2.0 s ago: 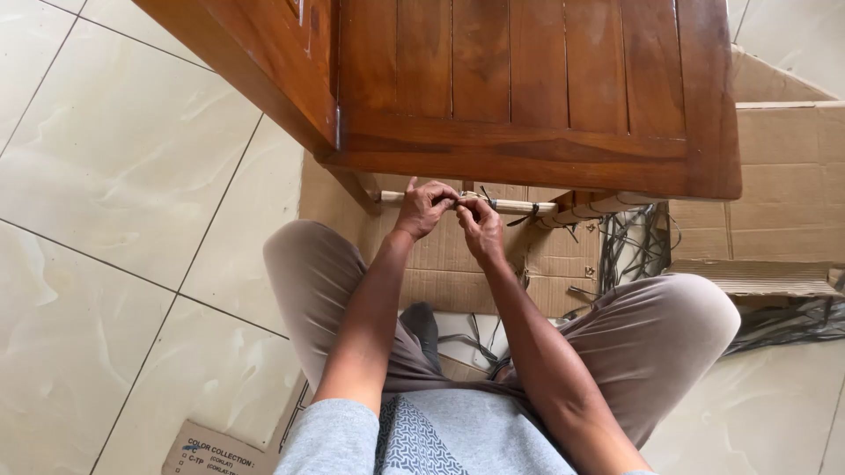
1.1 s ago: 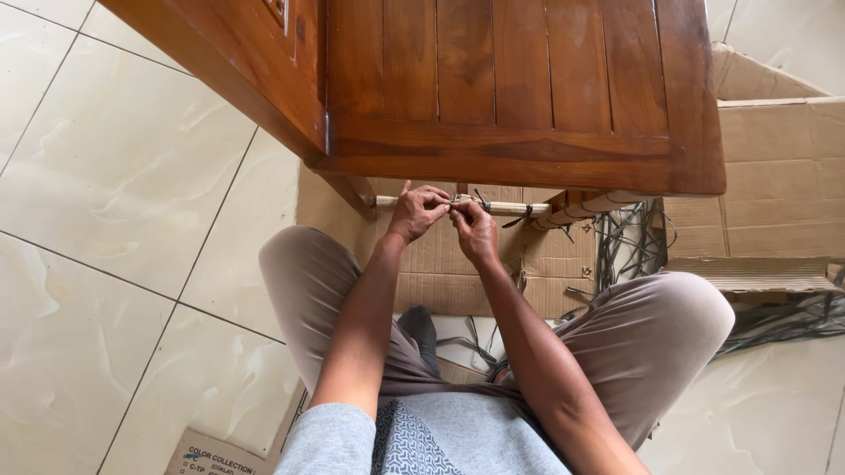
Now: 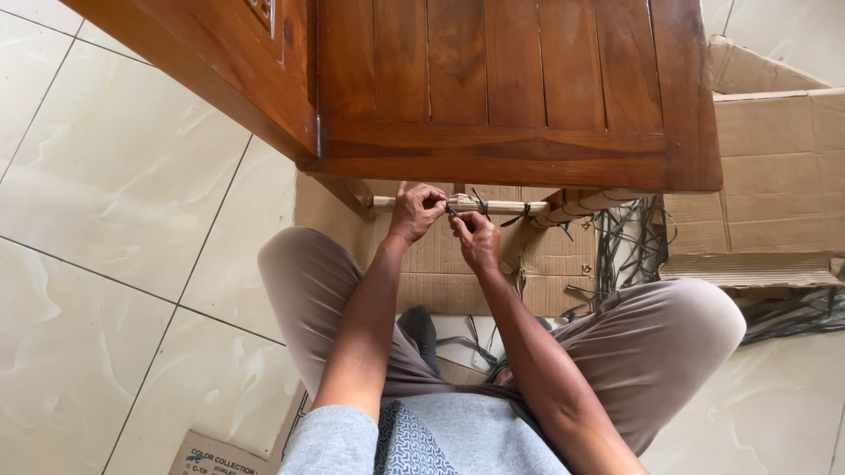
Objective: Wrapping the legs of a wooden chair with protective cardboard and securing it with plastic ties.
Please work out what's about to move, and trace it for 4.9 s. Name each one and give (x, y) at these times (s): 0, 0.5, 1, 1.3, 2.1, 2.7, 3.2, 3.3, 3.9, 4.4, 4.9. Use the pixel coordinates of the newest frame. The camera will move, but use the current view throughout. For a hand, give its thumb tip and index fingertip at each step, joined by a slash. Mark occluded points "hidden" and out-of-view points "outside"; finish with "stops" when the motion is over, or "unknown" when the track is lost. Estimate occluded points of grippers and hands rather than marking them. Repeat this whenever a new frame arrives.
wooden chair: (459, 66) (459, 66) (459, 66) (459, 66) (431, 60) (440, 49) (452, 37) (453, 34) (460, 53) (430, 77) (430, 77)
flat cardboard sheet: (441, 261) (441, 261) (441, 261) (441, 261) (441, 261) (448, 251) (451, 235) (452, 233) (475, 236) (467, 226) (467, 226)
dark plastic tie: (449, 208) (448, 210) (446, 205) (480, 190) stops
left hand: (444, 205)/(445, 202) (442, 204)/(446, 199) (439, 195)/(448, 190) (439, 192)/(448, 184) (289, 214)/(283, 189) (284, 198)/(294, 165) (310, 187)/(327, 152) (317, 182)/(332, 151) (406, 241)/(387, 218) (545, 304)/(544, 288) (530, 326)/(532, 310)
right hand: (453, 220)/(452, 217) (448, 231)/(453, 230) (473, 228)/(472, 223) (519, 212)/(521, 209) (599, 209)/(649, 210) (614, 178)/(658, 173) (625, 122)/(673, 117) (629, 119)/(675, 115) (646, 143)/(668, 128) (621, 256)/(624, 250) (588, 308)/(595, 289)

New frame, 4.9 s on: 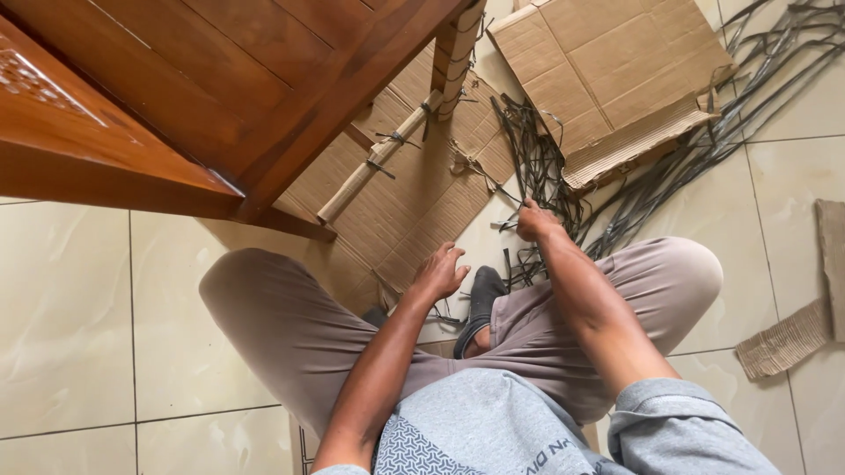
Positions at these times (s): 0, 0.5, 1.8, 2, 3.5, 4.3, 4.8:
dark plastic tie: (508, 194) (439, 206) (382, 225) (396, 236) (430, 239) stops
left hand: (465, 268)/(463, 253) (438, 217)/(438, 213) (349, 218)/(342, 211) (354, 228)/(343, 203) (420, 227)/(421, 221) stops
right hand: (521, 228)/(521, 209) (448, 212)/(444, 207) (390, 226)/(399, 229) (403, 238)/(409, 239) (491, 204)/(482, 198) (453, 225)/(442, 221) (488, 209)/(485, 205)

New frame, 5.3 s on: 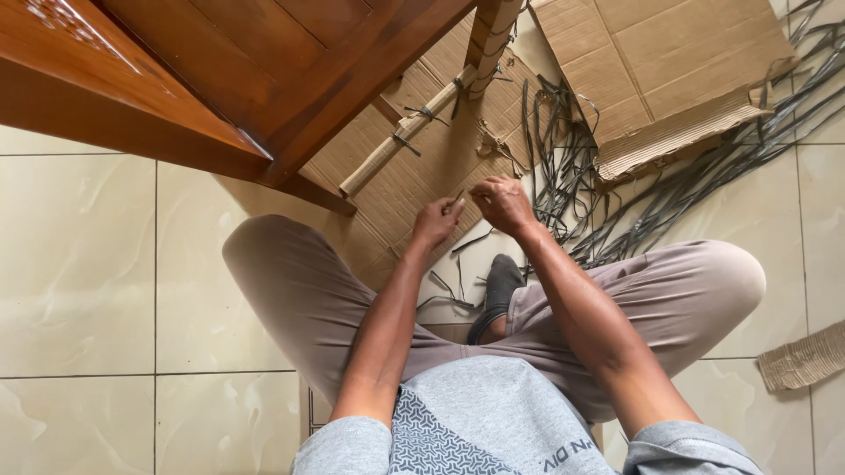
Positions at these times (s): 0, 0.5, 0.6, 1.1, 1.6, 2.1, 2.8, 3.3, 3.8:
dark plastic tie: (463, 193) (454, 220) (447, 219) (423, 254) (394, 229) (390, 230) stops
left hand: (461, 207)/(456, 205) (426, 197)/(428, 190) (409, 194)/(410, 179) (367, 199)/(364, 169) (373, 194)/(367, 176) (366, 183)/(360, 181) (363, 180)/(364, 187) (367, 178)/(364, 185) (366, 180)/(358, 183)
right hand: (478, 199)/(474, 195) (447, 214)/(445, 210) (441, 215)/(439, 212) (410, 242)/(416, 243) (385, 191)/(385, 187) (383, 193)/(385, 186) (374, 197)/(376, 191) stops

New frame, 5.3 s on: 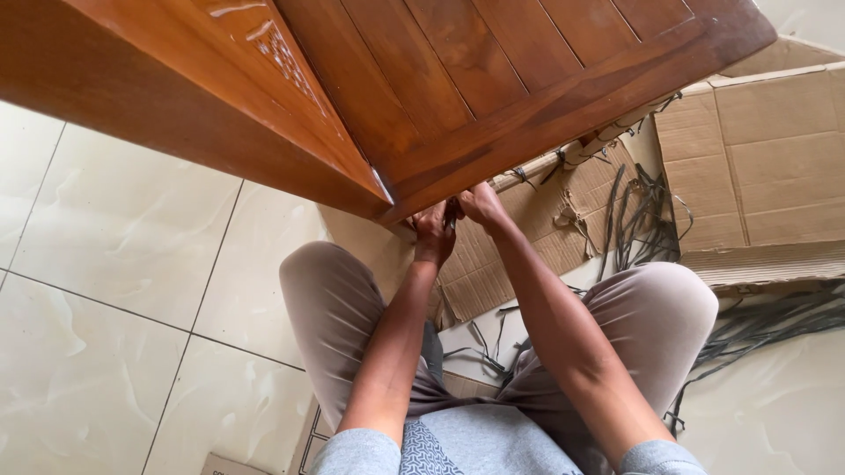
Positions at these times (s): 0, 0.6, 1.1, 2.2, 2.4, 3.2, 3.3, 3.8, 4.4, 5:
right hand: (460, 183)/(451, 187) (465, 220)/(470, 210) (460, 224)/(459, 217) (463, 234)/(458, 230) (463, 228)/(458, 227) (462, 211)/(466, 210) (464, 210)/(472, 211) (462, 210)/(466, 207) (464, 210)/(464, 204) (458, 218)/(455, 214)

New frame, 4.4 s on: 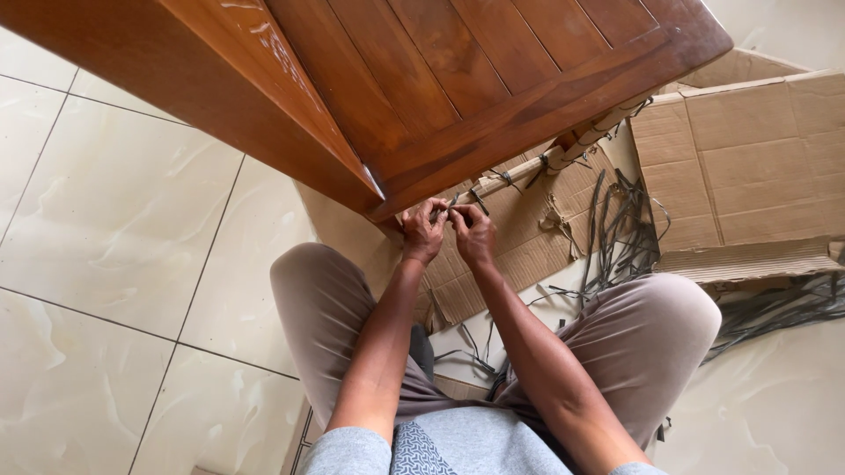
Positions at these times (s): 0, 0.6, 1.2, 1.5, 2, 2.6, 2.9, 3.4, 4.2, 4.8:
left hand: (445, 211)/(447, 207) (439, 204)/(445, 204) (458, 210)/(444, 216) (456, 209)/(444, 216) (445, 207)/(441, 208) (433, 198)/(431, 200) (432, 197)/(430, 199) (440, 214)/(435, 207) (440, 205)/(434, 206) (441, 205)/(440, 203)
right hand: (453, 213)/(452, 208) (447, 221)/(444, 218) (459, 216)/(454, 218) (457, 219)/(452, 215) (453, 222)/(451, 214) (451, 229)/(452, 224) (452, 233)/(450, 227) (452, 228)/(451, 223) (449, 230)/(449, 225) (447, 232)/(442, 208)

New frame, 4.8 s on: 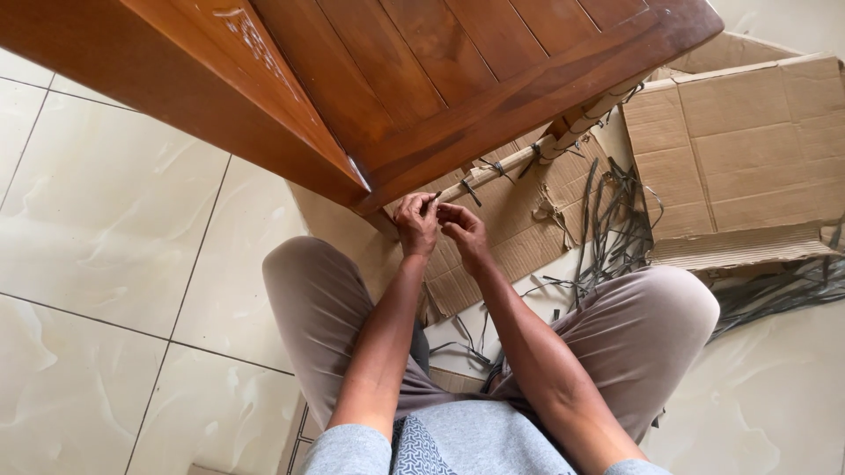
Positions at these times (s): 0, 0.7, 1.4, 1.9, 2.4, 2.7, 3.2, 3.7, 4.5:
left hand: (437, 200)/(436, 198) (439, 207)/(443, 198) (437, 206)/(439, 204) (433, 204)/(436, 202) (431, 203)/(431, 203) (433, 204)/(431, 204) (432, 206)/(432, 204) (427, 204)/(430, 204) (422, 210)/(427, 199)
right hand: (443, 228)/(438, 203) (444, 216)/(439, 219) (444, 201)/(451, 197) (437, 212)/(437, 202) (439, 209)/(436, 205) (437, 204)/(436, 203) (434, 204)/(432, 201) (437, 214)/(438, 208) (445, 248)/(445, 240)

